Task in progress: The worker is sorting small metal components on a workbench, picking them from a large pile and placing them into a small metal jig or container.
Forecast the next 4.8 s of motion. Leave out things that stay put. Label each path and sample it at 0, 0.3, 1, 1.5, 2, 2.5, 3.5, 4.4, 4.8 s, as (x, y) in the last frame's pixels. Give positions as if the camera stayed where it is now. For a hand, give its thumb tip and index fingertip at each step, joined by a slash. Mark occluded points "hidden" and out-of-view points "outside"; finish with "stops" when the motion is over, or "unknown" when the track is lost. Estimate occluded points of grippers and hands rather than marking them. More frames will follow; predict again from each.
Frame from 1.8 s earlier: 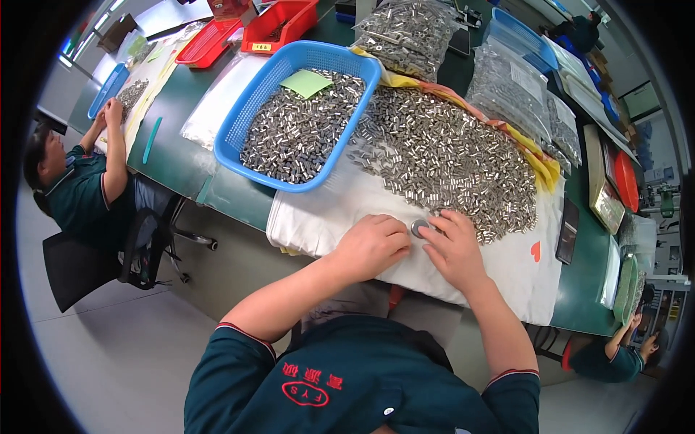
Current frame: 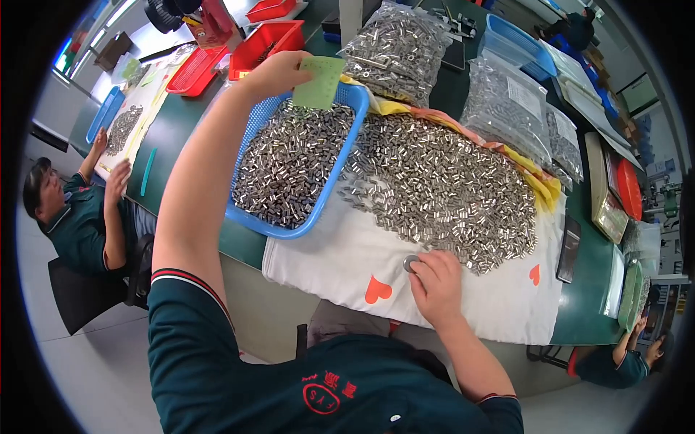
green paper note: (318, 82) (318, 115) (304, 104) stops
left hand: (311, 77)/(318, 69) (292, 95)/(285, 79) (336, 146)/(315, 112) (315, 148)/(303, 121) (311, 125)/(303, 119) (320, 132)/(327, 109) (397, 295)/(399, 289) (403, 302)/(403, 297) (401, 301)/(399, 297)
right hand: (413, 276)/(416, 265) (414, 277)/(417, 265) (416, 277)/(418, 266) (418, 276)/(420, 265) (415, 275)/(418, 264) (413, 273)/(414, 262) (437, 219)/(433, 197) (385, 203)/(383, 189) (418, 200)/(419, 194)

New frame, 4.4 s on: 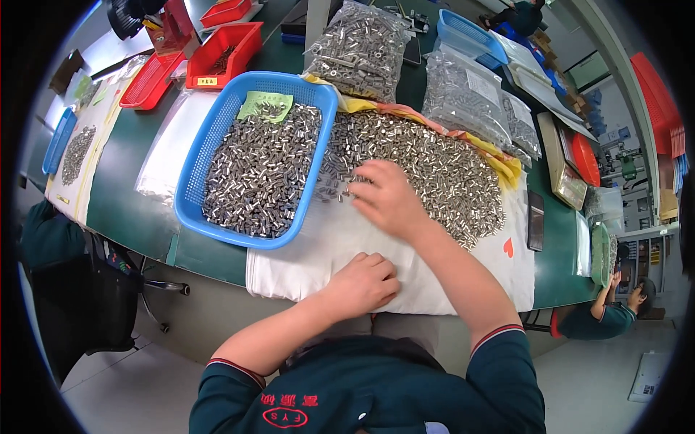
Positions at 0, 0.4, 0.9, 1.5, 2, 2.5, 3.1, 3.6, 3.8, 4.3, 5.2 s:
round metal ring gauge: hidden hidden hidden (384, 281) (384, 281) (384, 281) (387, 240) (390, 207) (391, 207) (401, 211) (402, 228)
small metal sleeve: hidden hidden hidden hidden hidden hidden hidden (413, 202) (403, 204) (401, 212) hidden
left hand: (389, 293)/(388, 289) (387, 293)/(385, 289) (381, 294)/(381, 289) (432, 313)/(444, 304) (433, 314)/(440, 308) (435, 314)/(444, 309) (367, 289)/(376, 278) (382, 222)/(388, 201) (383, 215)/(387, 191) (394, 223)/(397, 198) (393, 239)/(400, 216)
right hand: (356, 199)/(353, 185) (387, 192)/(388, 185) (401, 223)/(401, 214) (431, 261)/(422, 246) (422, 195)/(418, 172) (428, 164)/(430, 141) (406, 211)/(403, 213) (415, 204)/(412, 196) (408, 208)/(404, 198) (405, 216)/(404, 211) (425, 210)/(426, 202)

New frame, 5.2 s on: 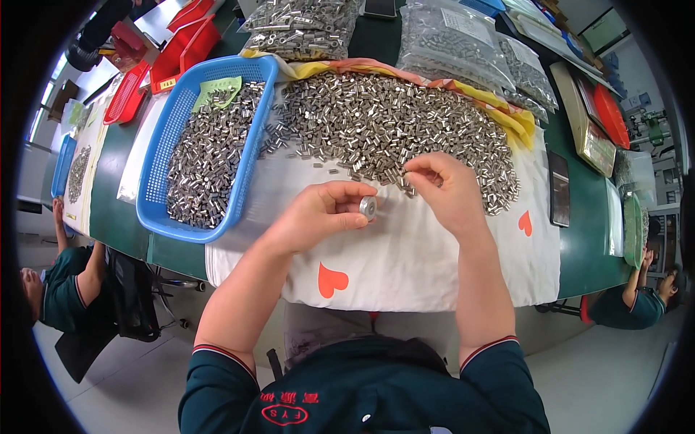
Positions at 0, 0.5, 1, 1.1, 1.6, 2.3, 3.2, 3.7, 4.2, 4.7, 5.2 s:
round metal ring gauge: (368, 207) (368, 200) (365, 194) (367, 196) (365, 204) (361, 195) (365, 196) (374, 220) (361, 211) (362, 195) (364, 198)
small metal sleeve: hidden (384, 183) (372, 194) (374, 195) (372, 203) (357, 243) stops
small metal sleeve: hidden hidden hidden hidden hidden hidden (370, 196) (354, 224) (338, 252) stops
left hand: (364, 221)/(375, 192) (365, 214)/(375, 185) (365, 207)/(371, 180) (365, 209)/(371, 180) (368, 217)/(372, 190) (360, 209)/(366, 180) (366, 210)/(368, 183) (372, 233)/(380, 207) (352, 227)/(364, 199) (362, 209)/(367, 180) (364, 211)/(368, 185)
right hand: (407, 181)/(407, 172) (391, 188)/(392, 183) (381, 201)/(382, 195) (381, 201)/(381, 194) (381, 206)/(383, 199) (377, 196)/(377, 192) (378, 202)/(379, 196) (383, 187)/(388, 180) (372, 192)/(376, 187) (376, 202)/(376, 195) (380, 202)/(380, 197)

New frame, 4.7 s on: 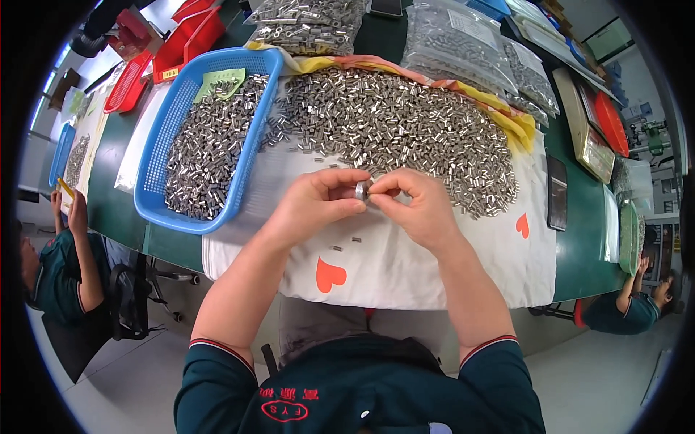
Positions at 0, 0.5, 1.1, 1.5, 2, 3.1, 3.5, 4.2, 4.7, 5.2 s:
round metal ring gauge: (362, 191) (364, 194) (375, 218) (374, 215) (367, 195) (374, 207) (376, 233) (367, 191) (367, 202) (375, 209)
left hand: (361, 205)/(366, 176) (363, 207)/(368, 181) (369, 228)/(380, 202) (368, 231)/(382, 203) (365, 210)/(372, 181) (370, 224)/(382, 195) (369, 245)/(387, 219) (365, 205)/(370, 178) (366, 215)/(373, 188) (369, 227)/(381, 198)
right hand: (376, 198)/(376, 191) (379, 199)/(380, 194) (402, 188)/(407, 184) (398, 185)/(402, 180) (381, 204)/(384, 197) (397, 180)/(398, 176) (391, 187)/(394, 184) (380, 199)/(379, 193) (382, 202)/(380, 195) (385, 183)/(382, 178)

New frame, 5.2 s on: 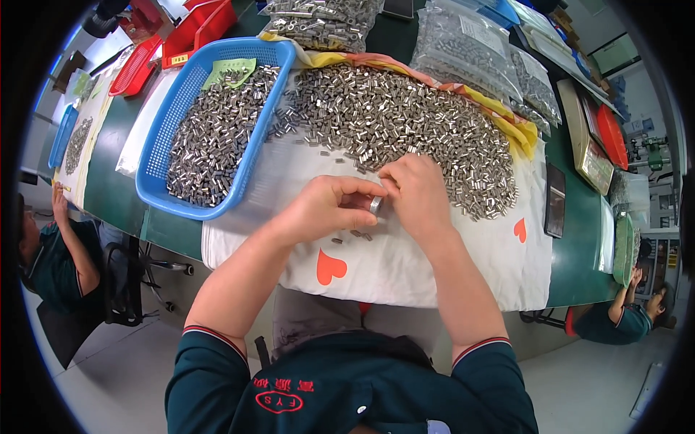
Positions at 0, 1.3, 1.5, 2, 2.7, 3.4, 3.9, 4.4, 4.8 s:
round metal ring gauge: (376, 205) (367, 191) (372, 204) (378, 237) (368, 194) (369, 185) (372, 198) (378, 224) (364, 181)
left hand: (369, 223)/(383, 194) (366, 202)/(371, 177) (367, 221)/(378, 195) (370, 252)/(388, 227) (366, 212)/(378, 185) (367, 199)/(371, 172) (369, 213)/(377, 187) (367, 241)/(384, 212) (363, 195)/(367, 169)
right hand: (387, 180)/(384, 175) (381, 196)/(382, 188) (389, 184)/(387, 174) (369, 185)/(365, 179) (385, 186)/(382, 180) (380, 192)/(382, 186) (388, 187)/(388, 176) (374, 178)/(374, 171) (382, 185)/(381, 177)

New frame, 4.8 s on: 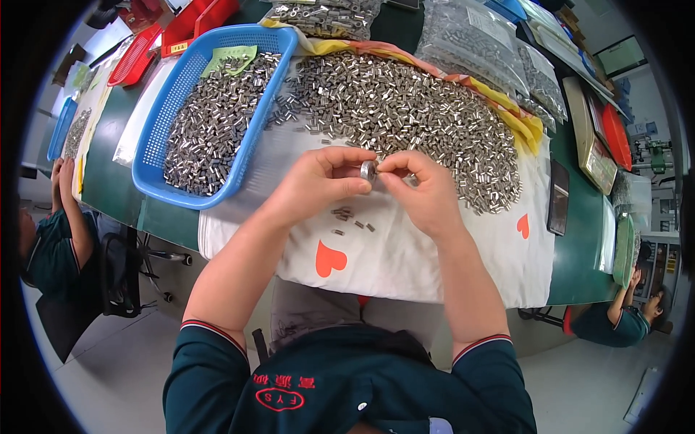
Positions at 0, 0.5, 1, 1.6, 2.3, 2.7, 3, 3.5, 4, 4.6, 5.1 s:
round metal ring gauge: (368, 170) (370, 175) (380, 210) (367, 217) (357, 176) (359, 179) (360, 182) (367, 192) (373, 218) (367, 227) (373, 233)
left hand: (367, 185)/(372, 158) (369, 189)/(373, 163) (372, 225)/(386, 199) (360, 235)/(381, 208) (352, 190)/(362, 160) (357, 194)/(362, 167) (359, 199)/(367, 171) (359, 209)/(373, 180) (362, 231)/(380, 203) (356, 241)/(375, 216) (362, 244)/(383, 221)
right hand: (387, 175)/(386, 167) (381, 183)/(383, 177) (401, 169)/(398, 158) (371, 159)/(371, 156) (371, 179)/(369, 172) (370, 183)/(373, 179) (379, 183)/(378, 174) (378, 190)/(379, 177) (368, 163)/(365, 149) (409, 125)/(413, 116) (288, 146)/(278, 139)

